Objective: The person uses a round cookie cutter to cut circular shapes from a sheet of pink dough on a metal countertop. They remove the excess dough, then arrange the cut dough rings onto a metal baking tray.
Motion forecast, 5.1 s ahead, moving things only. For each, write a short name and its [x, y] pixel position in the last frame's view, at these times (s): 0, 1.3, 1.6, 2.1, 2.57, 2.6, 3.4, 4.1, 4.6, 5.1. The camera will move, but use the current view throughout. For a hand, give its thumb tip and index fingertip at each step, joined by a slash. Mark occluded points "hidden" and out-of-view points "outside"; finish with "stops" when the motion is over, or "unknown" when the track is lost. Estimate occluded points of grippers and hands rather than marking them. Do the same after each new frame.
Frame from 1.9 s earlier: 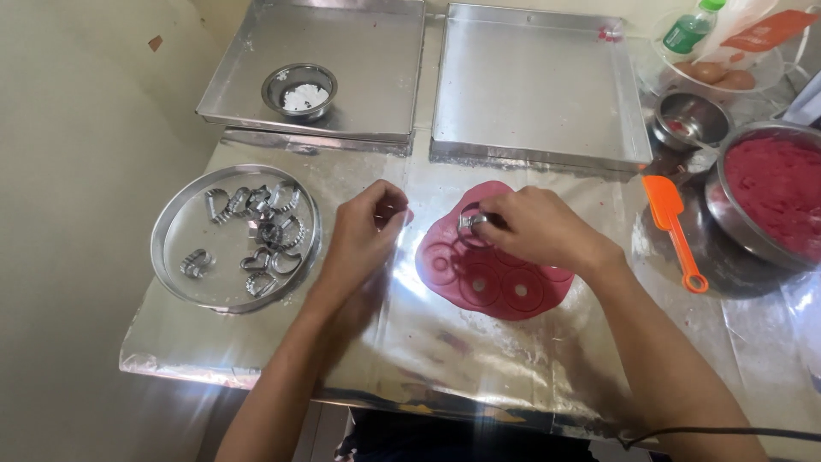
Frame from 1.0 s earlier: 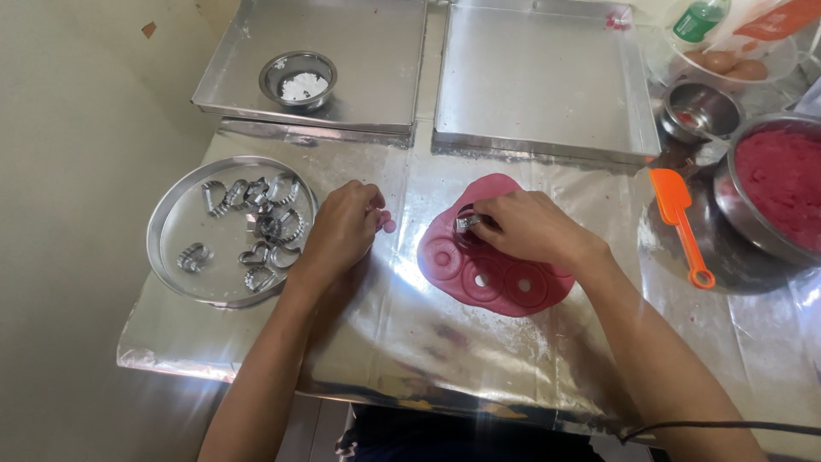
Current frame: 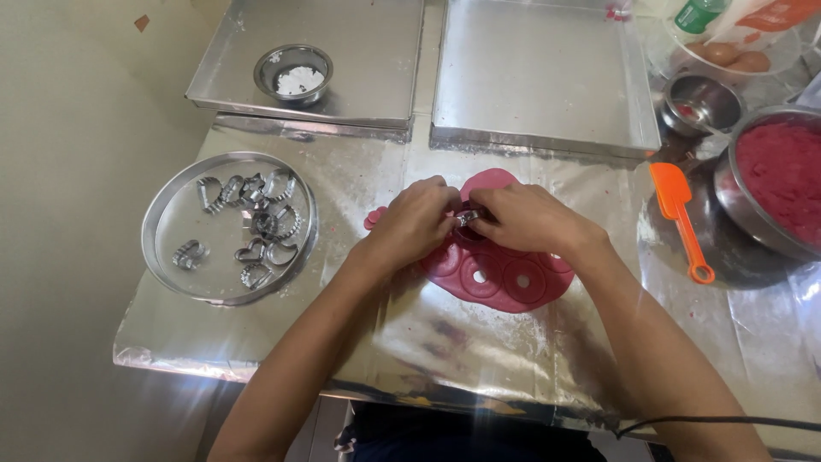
round metal cookie cutter: [468, 219] [470, 222] [470, 223] [468, 224] [471, 209] [471, 206] [458, 168] stops
left hand: [453, 219]/[458, 213] [466, 226]/[472, 215] [462, 225]/[469, 216] [453, 202]/[462, 206] [431, 174]/[440, 171] [429, 171]/[438, 168] [449, 178]/[460, 162] [452, 181]/[459, 167] [460, 179]/[462, 170] [450, 180]/[456, 168]
right hand: [475, 225]/[478, 220] [492, 231]/[485, 227] [491, 231]/[484, 227] [481, 230]/[480, 229] [473, 206]/[480, 215] [471, 202]/[479, 212] [468, 174]/[484, 180] [474, 167]/[483, 181] [471, 159]/[480, 181] [467, 166]/[475, 185]

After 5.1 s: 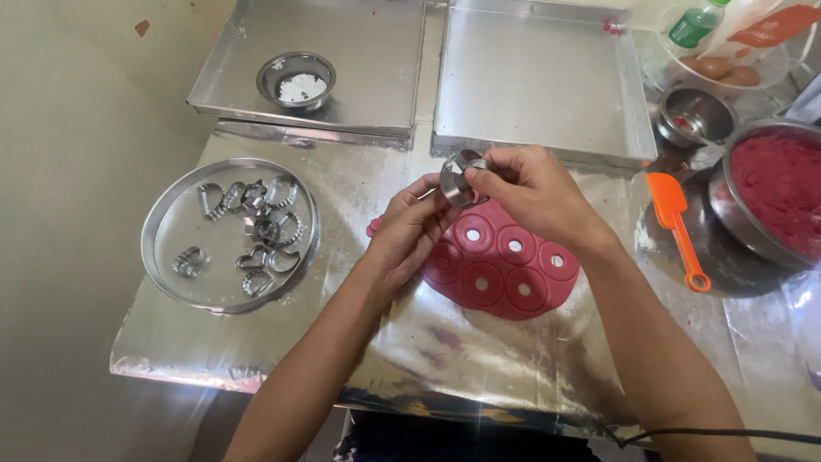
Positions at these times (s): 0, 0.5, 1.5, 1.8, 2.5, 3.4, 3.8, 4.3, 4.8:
round metal cookie cutter: [464, 178] [499, 182] [532, 198] [516, 199] [492, 195] stops
left hand: [452, 189]/[458, 177] [381, 208]/[399, 200] [397, 203]/[397, 192] [412, 198]/[413, 189] [415, 201]/[417, 191] [480, 187]/[484, 183] [488, 193]/[491, 193] stops
right hand: [471, 176]/[479, 194] [506, 179]/[513, 202] [535, 193]/[542, 202] [521, 191]/[530, 201] [498, 190]/[504, 196] [499, 195]/[506, 191] [504, 202]/[511, 202] [503, 203]/[508, 196] [504, 202]/[500, 192]

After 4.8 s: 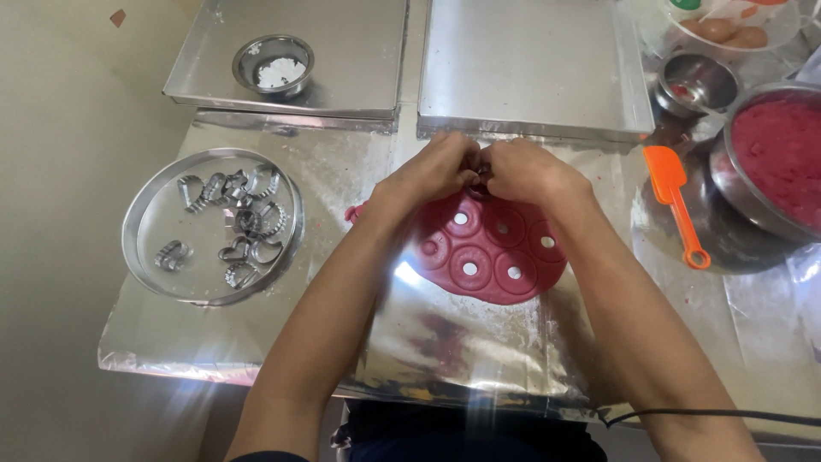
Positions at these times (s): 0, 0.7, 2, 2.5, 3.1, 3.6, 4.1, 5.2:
round metal cookie cutter: [480, 177] [483, 177] [483, 138] [477, 145] [481, 152] [486, 156] [515, 156] [624, 179]
left hand: [475, 178]/[478, 179] [467, 156]/[471, 148] [473, 160]/[474, 142] [467, 160]/[469, 148] [464, 160]/[473, 153] [470, 170]/[476, 161] [448, 174]/[451, 164] [378, 216]/[373, 214]
right hand: [492, 184]/[489, 174] [491, 175]/[491, 177] [499, 128]/[506, 150] [491, 136]/[490, 156] [496, 146]/[503, 162] [497, 141]/[506, 163] [528, 152]/[540, 163] [634, 176]/[642, 181]

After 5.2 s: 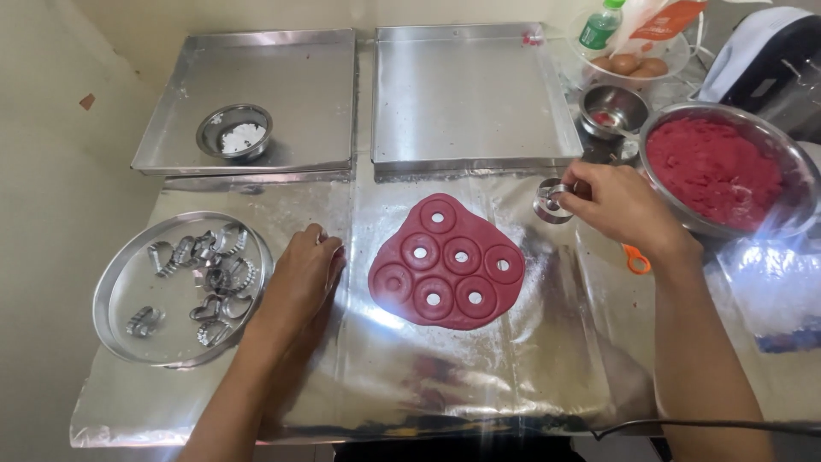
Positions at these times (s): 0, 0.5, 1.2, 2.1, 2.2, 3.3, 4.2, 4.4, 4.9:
round metal cookie cutter: [554, 200] [577, 204] [586, 215] [535, 208] [514, 207] [151, 282] stops
left hand: [341, 258]/[337, 256] [339, 265]/[338, 246] [337, 263]/[343, 249] [333, 259]/[338, 234] [327, 256]/[332, 227] [145, 280]/[138, 277] [380, 263]/[387, 241] [409, 235]/[418, 199] [438, 220]/[448, 193]
right hand: [561, 197]/[570, 200] [585, 202]/[601, 211] [592, 214]/[602, 215] [548, 207]/[553, 208] [531, 209]/[535, 209] [287, 277]/[276, 271] [492, 216]/[489, 213] [491, 215]/[486, 209] [474, 226]/[480, 213]

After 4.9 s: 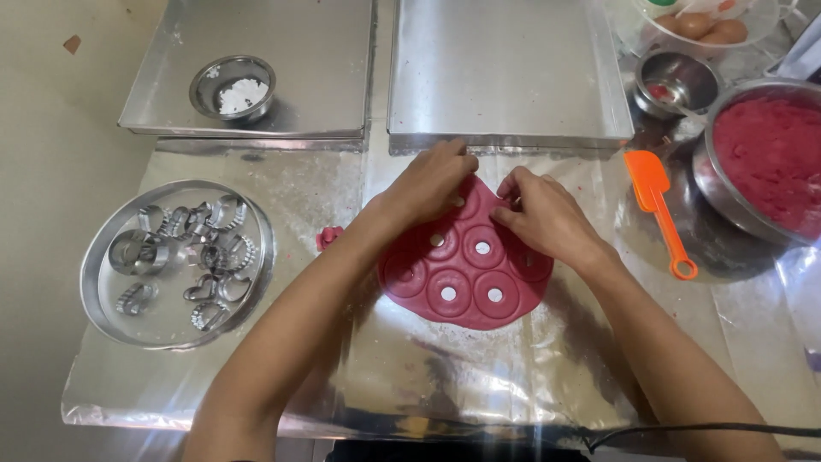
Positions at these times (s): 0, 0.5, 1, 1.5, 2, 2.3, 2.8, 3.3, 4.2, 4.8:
pink dough sheet: [467, 255] [466, 261] [462, 266] [449, 297] [521, 322] [575, 381] [685, 261] [690, 242] [605, 201] [445, 179]
left hand: [455, 202]/[468, 172] [442, 212]/[462, 185] [421, 234]/[460, 207] [411, 255]/[454, 217] [547, 267]/[588, 229] [670, 245]/[734, 242] [455, 303]/[467, 278] [464, 277]/[452, 291] [383, 241]/[392, 235] [326, 251]/[330, 253]
right hand: [496, 215]/[504, 199] [512, 221]/[502, 211] [513, 249]/[496, 229] [481, 268]/[488, 251] [539, 254]/[547, 263] [583, 251]/[601, 251] [739, 220]/[674, 252] [673, 219]/[640, 216] [581, 181]/[596, 166] [459, 151]/[456, 123]

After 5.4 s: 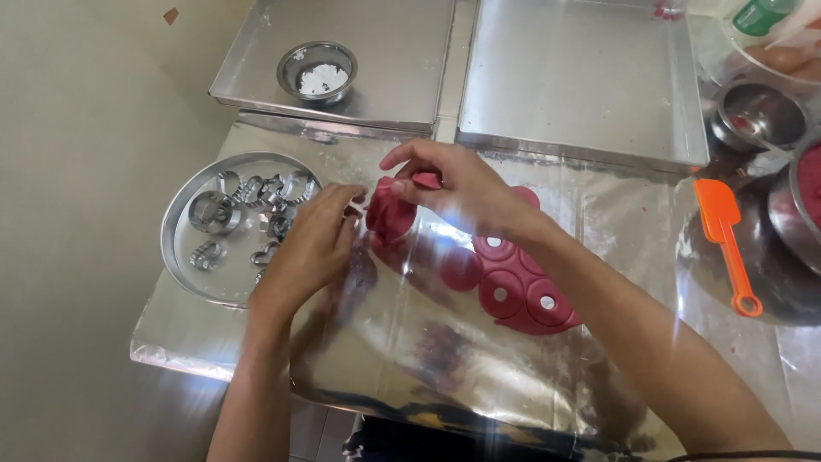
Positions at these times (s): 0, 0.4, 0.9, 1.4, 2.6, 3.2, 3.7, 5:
pink dough sheet: [394, 209] [401, 237] stops
pink dough scrap strip: [539, 326] [539, 326] [539, 326] [553, 324] [561, 302] [583, 307] [595, 271] hidden
left hand: [355, 221]/[367, 196] [412, 251]/[407, 198] [433, 262]/[467, 217] [508, 338]/[517, 308] [547, 293]/[541, 293] [530, 340]/[528, 309] [517, 316]/[512, 312] [448, 276]/[469, 245]
right hand: [393, 190]/[382, 166] [421, 212]/[422, 211] [603, 290]/[622, 290] [586, 302]/[599, 297] [560, 320]/[558, 289] [578, 315]/[584, 309] [591, 272]/[582, 271] [563, 252]/[559, 249]

